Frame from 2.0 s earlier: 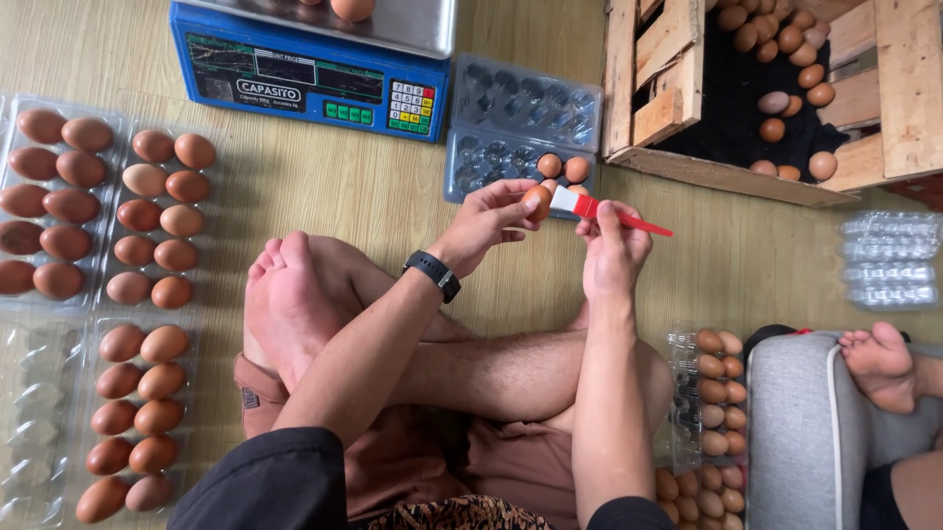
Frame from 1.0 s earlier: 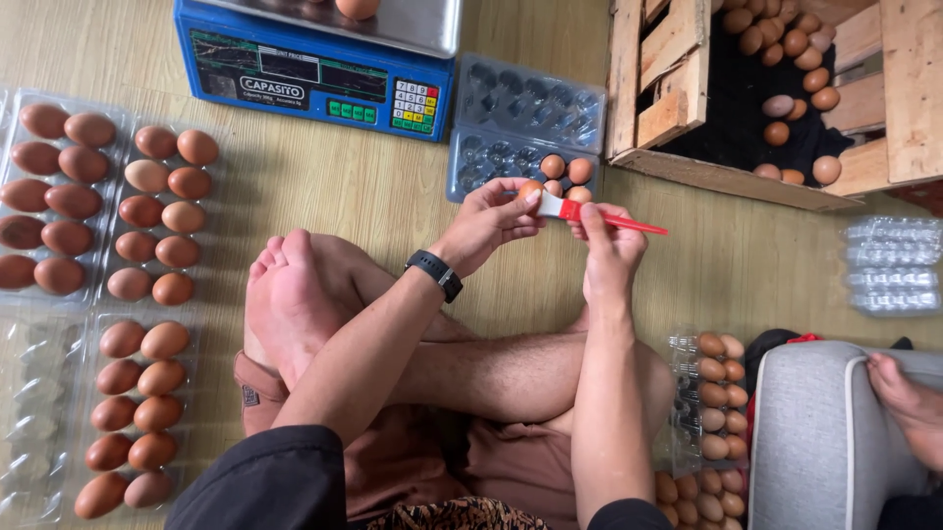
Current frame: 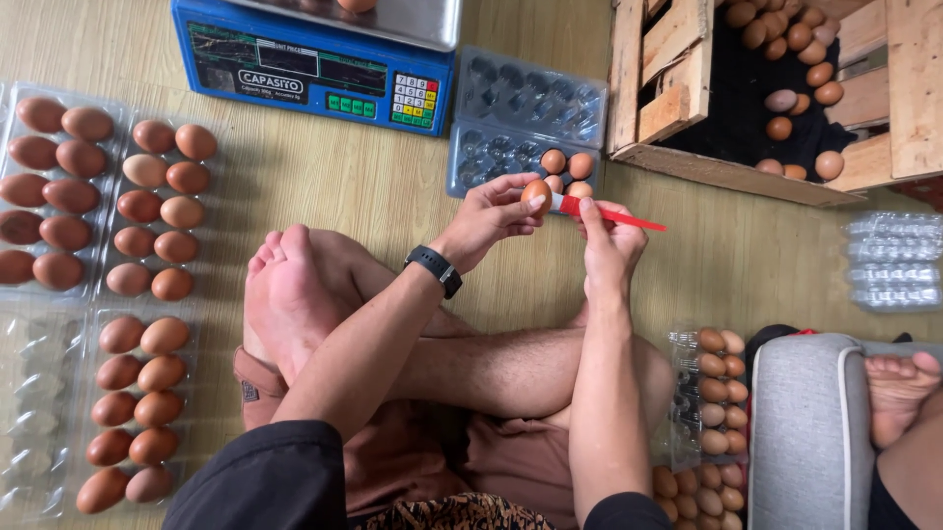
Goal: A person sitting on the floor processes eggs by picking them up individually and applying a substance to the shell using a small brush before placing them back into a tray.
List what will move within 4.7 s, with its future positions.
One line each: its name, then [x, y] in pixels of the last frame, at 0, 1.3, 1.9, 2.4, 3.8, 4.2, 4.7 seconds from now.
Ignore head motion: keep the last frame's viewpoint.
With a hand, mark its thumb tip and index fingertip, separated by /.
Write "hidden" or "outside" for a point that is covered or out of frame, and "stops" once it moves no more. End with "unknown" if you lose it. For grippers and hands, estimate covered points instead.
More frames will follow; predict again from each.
brown egg: [536, 197] [531, 197] [532, 199] [536, 205] [528, 201] [534, 227] [570, 270]
red brush with white bristles: [604, 213] [606, 213] [604, 212] [604, 212] [587, 232] [605, 247] [638, 298]
left hand: [540, 202]/[538, 179] [529, 191]/[534, 175] [533, 199]/[539, 177] [536, 195]/[542, 190] [525, 197]/[529, 183] [534, 226]/[536, 205] [573, 268]/[578, 243]
right hand: [589, 198]/[590, 202] [591, 199]/[592, 202] [592, 199]/[592, 202] [592, 197]/[592, 201] [574, 218]/[576, 222] [591, 232]/[591, 234] [616, 283]/[626, 281]

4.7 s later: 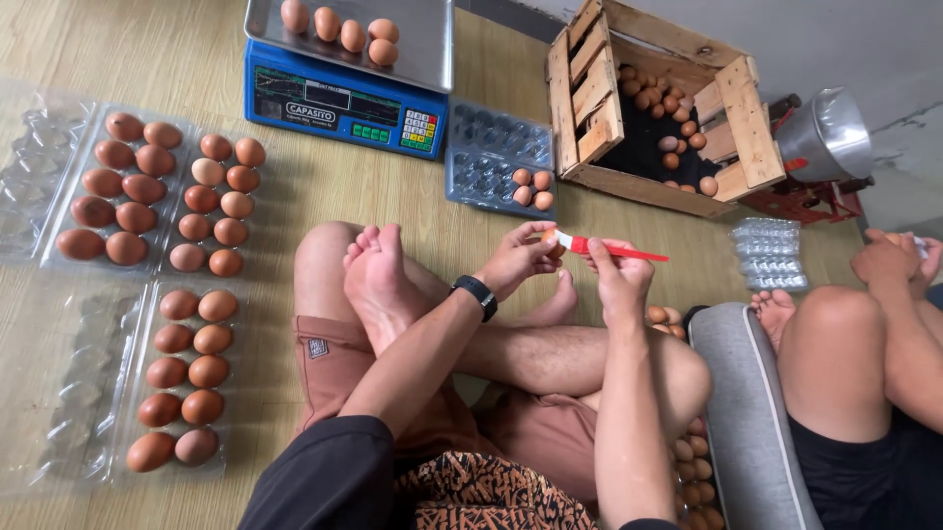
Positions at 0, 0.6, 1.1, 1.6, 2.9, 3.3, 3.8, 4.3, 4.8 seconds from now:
brown egg: [553, 243] [591, 284] [591, 278] [607, 273] [513, 235] [533, 198] [524, 208] stops
red brush with white bristles: [607, 249] [666, 308] [671, 310] [691, 309] [618, 210] [608, 206] [579, 199] stops
left hand: [556, 239]/[556, 224] [594, 285]/[596, 262] [596, 285]/[596, 254] [608, 283]/[609, 247] [514, 237]/[510, 216] [534, 201]/[530, 183] [523, 208]/[522, 193] [529, 208]/[524, 193] [532, 213]/[525, 198]
right hand: [591, 238]/[596, 240] [647, 294]/[654, 296] [655, 291]/[658, 293] [677, 286]/[678, 291] [592, 213]/[602, 204] [604, 192]/[594, 204] [575, 187]/[567, 201] stops

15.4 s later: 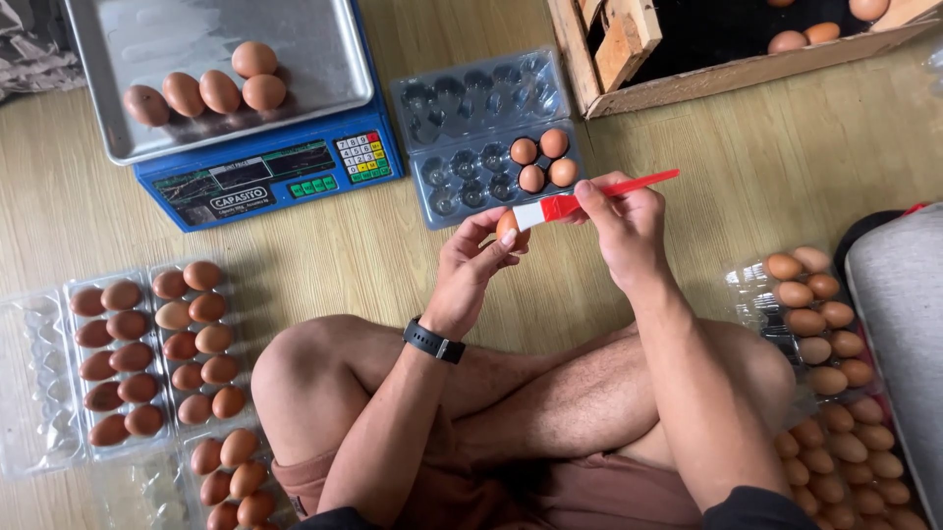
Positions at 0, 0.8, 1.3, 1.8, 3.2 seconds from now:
left hand: [511, 235]/[504, 207] [531, 249]/[515, 215] [522, 241]/[512, 211] [500, 229]/[490, 202] [521, 242]/[513, 217]

